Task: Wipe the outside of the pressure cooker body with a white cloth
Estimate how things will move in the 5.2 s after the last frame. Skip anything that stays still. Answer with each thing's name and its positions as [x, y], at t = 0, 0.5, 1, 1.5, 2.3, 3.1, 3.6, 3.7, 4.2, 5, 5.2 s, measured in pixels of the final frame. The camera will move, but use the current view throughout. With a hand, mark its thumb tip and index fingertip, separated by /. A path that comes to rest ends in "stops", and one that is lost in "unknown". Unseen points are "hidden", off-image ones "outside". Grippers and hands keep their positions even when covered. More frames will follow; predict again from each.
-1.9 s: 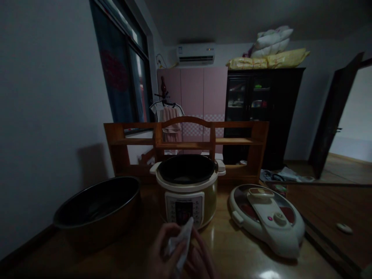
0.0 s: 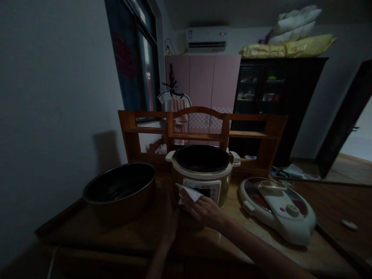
white cloth: [188, 195] [198, 212] [202, 206] [208, 197] [213, 188] [211, 213] [209, 226] [213, 219] [202, 200] [212, 221] [220, 220]
left hand: [178, 205]/[171, 191] [184, 213]/[178, 195] unknown
right hand: [192, 208]/[183, 202] [203, 226]/[195, 220] [210, 227]/[199, 220] [213, 213]/[203, 207] [220, 204]/[209, 192] [223, 231]/[207, 215] [224, 246]/[207, 225] [227, 243]/[214, 222] [206, 214]/[191, 203] [216, 235]/[205, 229] [229, 226]/[221, 221]

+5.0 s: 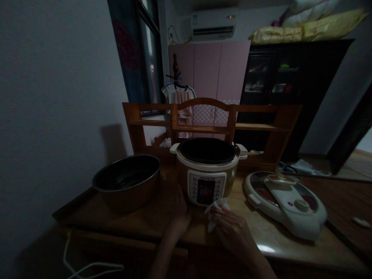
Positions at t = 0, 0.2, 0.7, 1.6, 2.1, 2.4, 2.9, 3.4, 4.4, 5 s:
white cloth: [217, 212] [224, 211] [240, 210] [240, 212] [240, 213] [240, 213] [239, 213] [234, 207] [224, 193] [240, 191]
left hand: [189, 206]/[183, 186] [194, 207]/[181, 185] [203, 208]/[179, 184] [202, 207]/[181, 185] [201, 206]/[180, 184] [201, 207]/[179, 184] [201, 207]/[180, 184] [198, 204]/[179, 183] [197, 205]/[179, 184] unknown
right hand: [221, 225]/[210, 219] [234, 217]/[226, 212] [250, 212]/[243, 208] stops

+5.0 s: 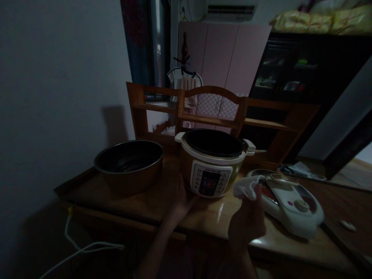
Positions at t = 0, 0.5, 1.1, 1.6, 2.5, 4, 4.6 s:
white cloth: [246, 187] [211, 181] [212, 196] [213, 204] [240, 201] [212, 200] [216, 206]
right hand: [246, 199]/[256, 188] [211, 194]/[205, 181] [213, 208]/[207, 197] [217, 216]/[210, 205] [241, 213]/[241, 202] [215, 211]/[209, 203] [222, 214]/[217, 206]

